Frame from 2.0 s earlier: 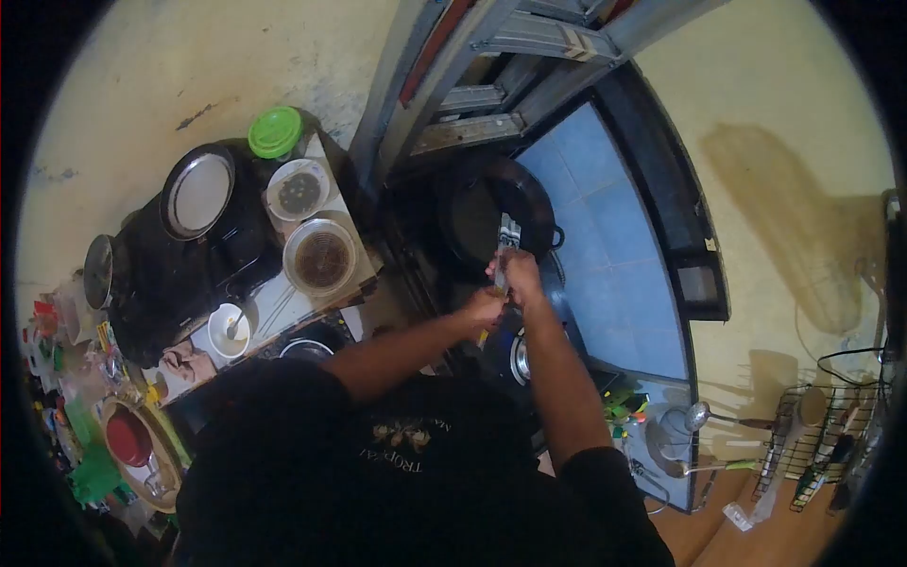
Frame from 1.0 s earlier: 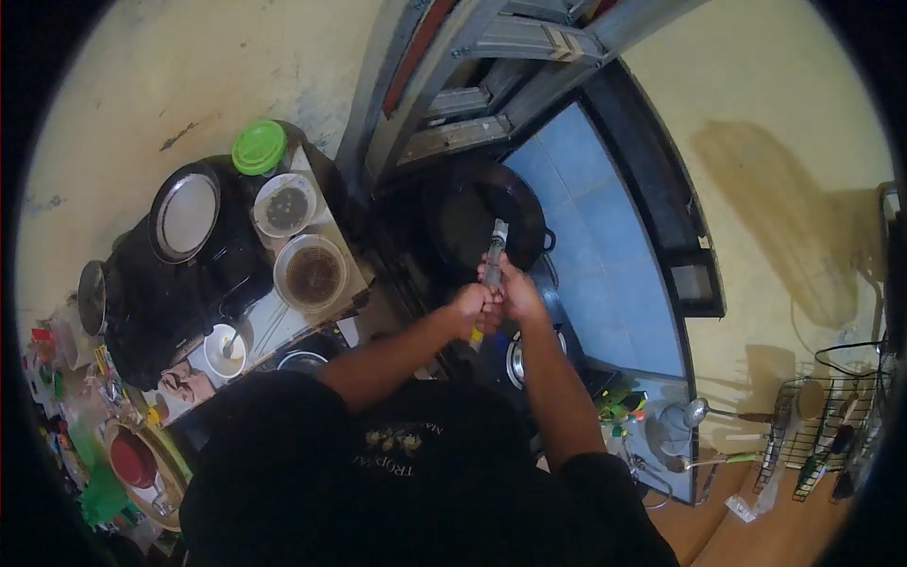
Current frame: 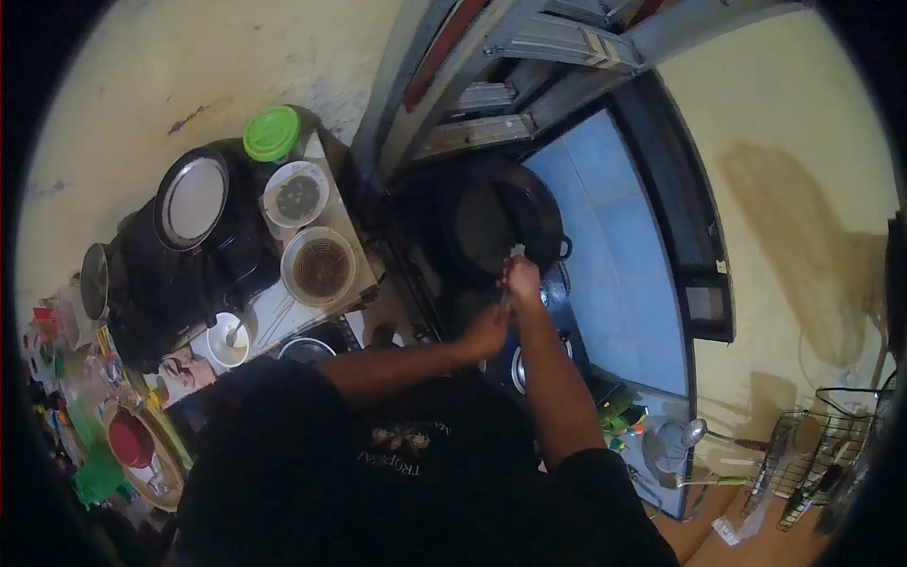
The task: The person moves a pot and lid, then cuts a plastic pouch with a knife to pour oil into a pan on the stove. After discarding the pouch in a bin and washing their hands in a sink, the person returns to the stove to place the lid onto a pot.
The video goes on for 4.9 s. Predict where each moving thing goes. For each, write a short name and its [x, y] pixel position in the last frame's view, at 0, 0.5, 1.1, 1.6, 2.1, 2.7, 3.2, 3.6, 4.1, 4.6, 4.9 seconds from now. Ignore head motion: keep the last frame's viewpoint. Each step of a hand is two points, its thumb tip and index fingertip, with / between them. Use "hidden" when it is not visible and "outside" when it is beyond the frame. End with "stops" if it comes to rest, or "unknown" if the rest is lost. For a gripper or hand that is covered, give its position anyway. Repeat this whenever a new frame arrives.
clear and yellow plastic oil pouch: [509, 292] [519, 294] [524, 294] [522, 301] [508, 255] [514, 256] [510, 275] [513, 267] [513, 287] [522, 292] [524, 290]
left hand: [504, 310]/[506, 319] [518, 306]/[518, 314] [524, 305]/[524, 314] [512, 330]/[517, 338] [496, 294]/[496, 302] [494, 294]/[499, 300] [507, 321]/[510, 324] [509, 300]/[513, 305] [512, 318]/[515, 325] [520, 324]/[520, 327] [522, 323]/[521, 324]
right hand: [514, 256]/[504, 260] [519, 250]/[512, 255] [523, 244]/[519, 249] [535, 232]/[529, 237] [499, 278]/[482, 281] [494, 287]/[483, 295] [507, 276]/[495, 277] [506, 268]/[495, 270] [516, 250]/[509, 253] [523, 244]/[518, 248] [523, 242]/[517, 241]

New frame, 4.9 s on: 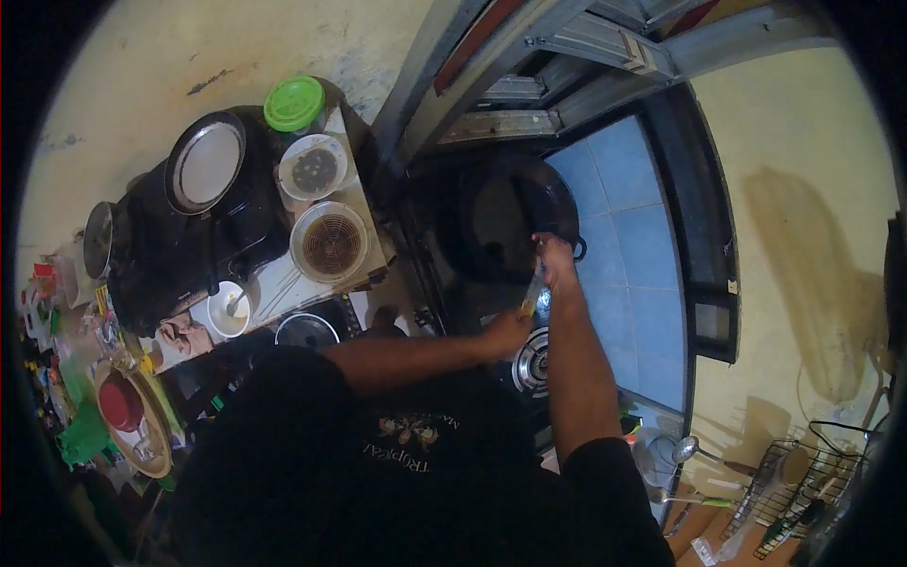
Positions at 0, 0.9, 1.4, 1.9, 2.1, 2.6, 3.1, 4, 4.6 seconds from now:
clear and yellow plastic oil pouch: [536, 288] [514, 281] [530, 283] [562, 341] [597, 417] [541, 556] outside [510, 544] [490, 496]
left hand: [531, 320]/[529, 321] [492, 301]/[496, 292] [511, 312]/[514, 294] [548, 367]/[545, 348] [564, 440]/[567, 423] [523, 544]/[531, 539] outside [502, 557]/[507, 550] [478, 531]/[484, 525]
right hand: [540, 239]/[533, 237] [532, 308]/[531, 305] [515, 326]/[515, 318] [557, 410]/[557, 404] [575, 459]/[574, 451] [530, 557]/[537, 563] outside [504, 545]/[501, 543] [484, 496]/[483, 496]

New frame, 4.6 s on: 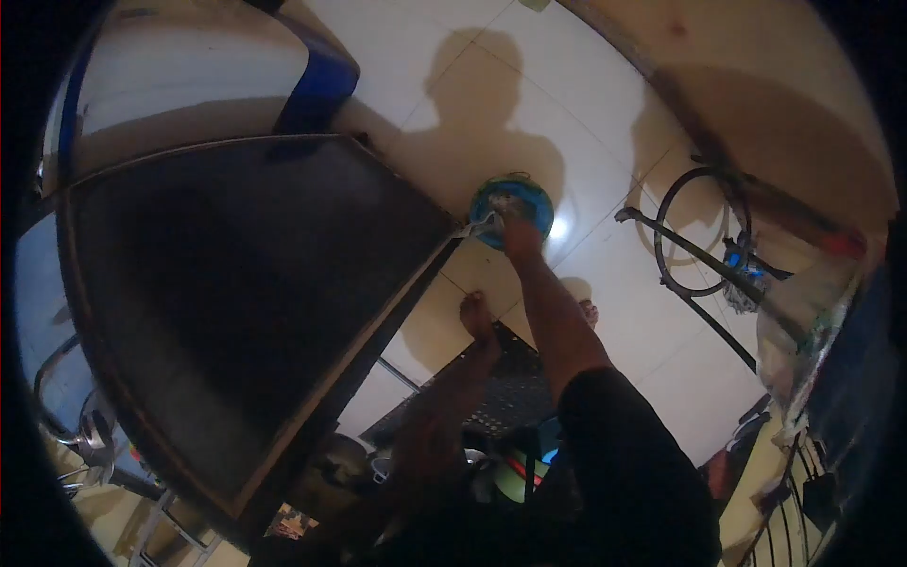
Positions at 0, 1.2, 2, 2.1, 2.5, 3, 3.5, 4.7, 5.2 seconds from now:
left hand: [451, 442]/[437, 420] [470, 521]/[439, 500] [380, 564]/outside outside outside outside outside [486, 559]/[504, 555] [442, 532]/[453, 524]
right hand: [506, 229]/[509, 225] [600, 358]/[605, 331] outside outside [201, 565]/[179, 544] [211, 554]/[195, 537] [269, 557]/[255, 543] [382, 507]/[377, 500] [388, 467]/[390, 465]

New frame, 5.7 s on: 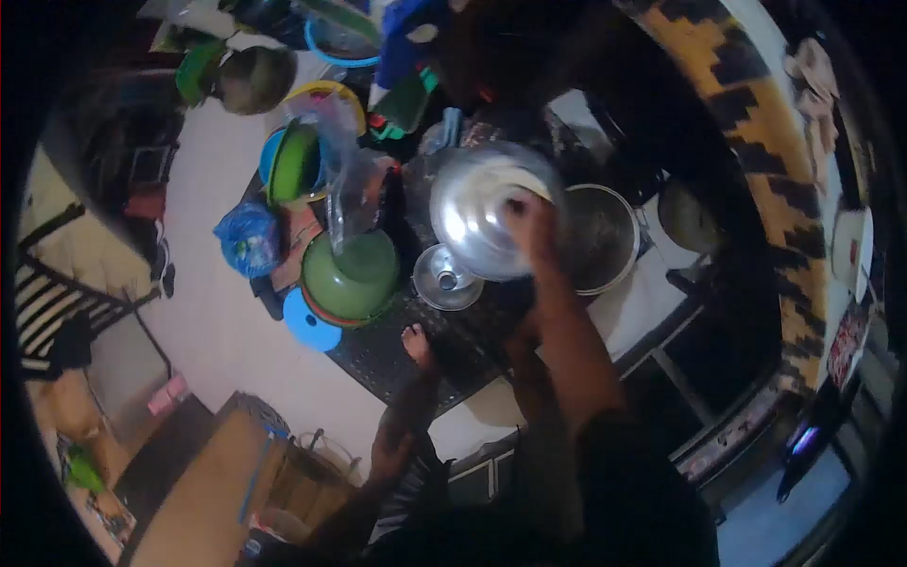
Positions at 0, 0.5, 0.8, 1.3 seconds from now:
steel pot lid with black knob: [495, 210] [453, 176] stops
round metal mesh strainer: [590, 240] [590, 240] [583, 235] [567, 245]
right hand: [507, 210]/[515, 200] [564, 230]/[573, 222] [569, 241]/[575, 239] [568, 243]/[574, 240]

